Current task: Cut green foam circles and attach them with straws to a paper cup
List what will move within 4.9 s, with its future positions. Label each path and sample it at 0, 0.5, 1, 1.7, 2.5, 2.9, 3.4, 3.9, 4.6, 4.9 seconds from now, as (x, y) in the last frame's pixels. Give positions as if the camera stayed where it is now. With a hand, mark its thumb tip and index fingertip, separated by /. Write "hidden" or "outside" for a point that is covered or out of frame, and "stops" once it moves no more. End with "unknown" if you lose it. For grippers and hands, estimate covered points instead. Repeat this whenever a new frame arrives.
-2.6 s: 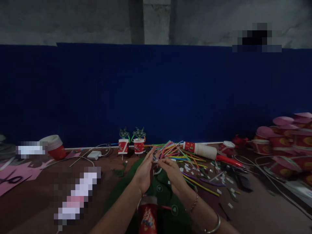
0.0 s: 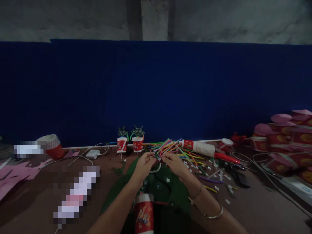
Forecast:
slim blue and white craft tool: hidden (166, 160) (158, 162) (168, 160) hidden hidden hidden (166, 159) (160, 164) (159, 166)
green foam circle: (156, 157) (153, 159) (149, 158) (150, 158) (157, 160) (157, 160) (158, 159) (148, 158) (150, 159) (150, 159)
left hand: (156, 157)/(156, 156) (154, 158)/(154, 162) (148, 157)/(148, 160) (149, 157)/(149, 162) (156, 159)/(155, 164) (156, 159)/(156, 164) (157, 161)/(157, 165) (147, 159)/(147, 161) stops
right hand: (162, 157)/(160, 161) (170, 160)/(166, 158) (161, 164)/(160, 163) (172, 160)/(173, 158) (159, 161)/(158, 166) (160, 162)/(158, 167) (160, 163)/(159, 168) (169, 164)/(170, 168) (163, 166)/(163, 165) (161, 167)/(162, 166)

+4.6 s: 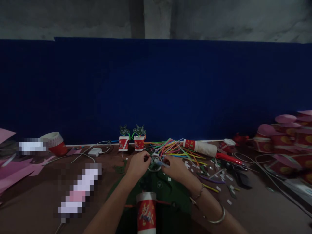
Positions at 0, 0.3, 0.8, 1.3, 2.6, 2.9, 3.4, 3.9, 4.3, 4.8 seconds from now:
red paper cup with straw arms: (146, 212) (146, 212) (146, 212) (146, 212) (152, 208) (153, 207) (154, 202) (144, 205) (144, 207) (147, 206)
slim blue and white craft tool: (161, 163) (160, 165) (169, 159) (172, 158) (172, 158) (172, 158) (172, 158) (172, 158) (172, 158) hidden
green foam circle: (151, 158) (151, 158) hidden hidden (152, 167) (153, 165) hidden hidden hidden hidden
left hand: (149, 158)/(150, 160) (149, 159)/(151, 160) (139, 171)/(141, 173) (142, 171)/(144, 173) (153, 167)/(151, 164) (153, 169)/(155, 159) (154, 164)/(154, 156) (144, 169)/(145, 165) (141, 171)/(144, 167) (145, 170)/(149, 164)
right hand: (164, 165)/(164, 164) (162, 166)/(163, 165) (177, 163)/(175, 160) (149, 181)/(150, 186) (154, 172)/(154, 177) (153, 171)/(154, 176) (156, 169)/(156, 175) (158, 170)/(156, 172) (163, 184)/(160, 182) (161, 169)/(160, 166)

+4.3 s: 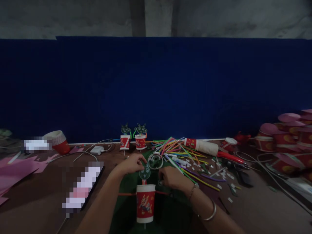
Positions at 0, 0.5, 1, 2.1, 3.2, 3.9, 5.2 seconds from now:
red paper cup with straw arms: (145, 203) (148, 203) (149, 203) (149, 203) (131, 158) (136, 151) (138, 165)
clear tape roll: (156, 161) (156, 161) (156, 161) (156, 161) (156, 161) (155, 160) (149, 170)
left hand: (142, 169)/(146, 165) (147, 168)/(150, 162) (156, 165)/(162, 159) (157, 174)/(153, 170) (128, 147)/(128, 150) (128, 142)/(130, 144) (137, 154)/(139, 157)
right hand: (164, 182)/(161, 179) (162, 167)/(161, 164) (162, 159)/(162, 156) (170, 164)/(168, 165) (159, 183)/(155, 181) (163, 166)/(160, 164) (163, 176)/(161, 171)

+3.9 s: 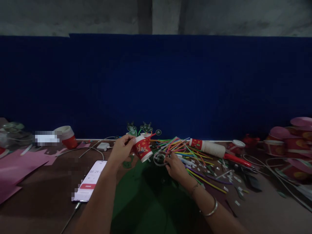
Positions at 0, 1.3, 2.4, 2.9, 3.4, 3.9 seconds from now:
red paper cup with straw arms: (143, 148) (145, 162) (151, 194) stops
slim blue and white craft tool: hidden hidden hidden hidden (177, 155) (169, 160)
clear tape roll: (160, 158) (155, 167) stops
left hand: (136, 139)/(137, 141) (144, 151)/(145, 154) (158, 164)/(159, 161) (163, 153)/(163, 153) (160, 151)/(159, 153) (158, 153)/(160, 153)
right hand: (168, 164)/(165, 163) (167, 174)/(166, 169) (169, 165)/(166, 166) (169, 152)/(166, 152) (183, 160)/(183, 158) (167, 159)/(167, 158)

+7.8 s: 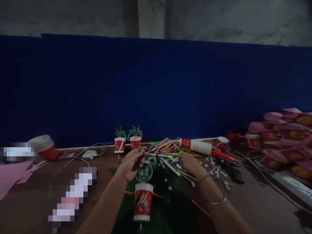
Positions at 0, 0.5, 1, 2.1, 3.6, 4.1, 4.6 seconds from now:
green foam circle: (142, 150) (142, 150) (139, 149) (139, 153) (135, 152) (138, 152) (137, 150)
left hand: (144, 153)/(146, 148) (143, 151)/(145, 147) (142, 152)/(144, 147) (140, 151)/(143, 148) (136, 150)/(137, 148) (139, 150)/(140, 149) (145, 152)/(142, 152)
right hand: (182, 161)/(180, 162) (171, 164)/(166, 163) (174, 162)/(171, 164) (175, 169)/(174, 170) (172, 168)/(170, 168) (173, 183)/(169, 179) (178, 161)/(175, 157)

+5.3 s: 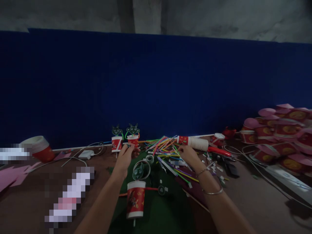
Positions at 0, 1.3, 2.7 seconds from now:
green foam circle: (129, 146) (138, 151) (150, 157)
left hand: (136, 145)/(135, 146) (143, 154)/(141, 151) (150, 158)/(151, 158)
right hand: (181, 151)/(178, 152) (155, 155)/(155, 156) (155, 160)/(153, 162)

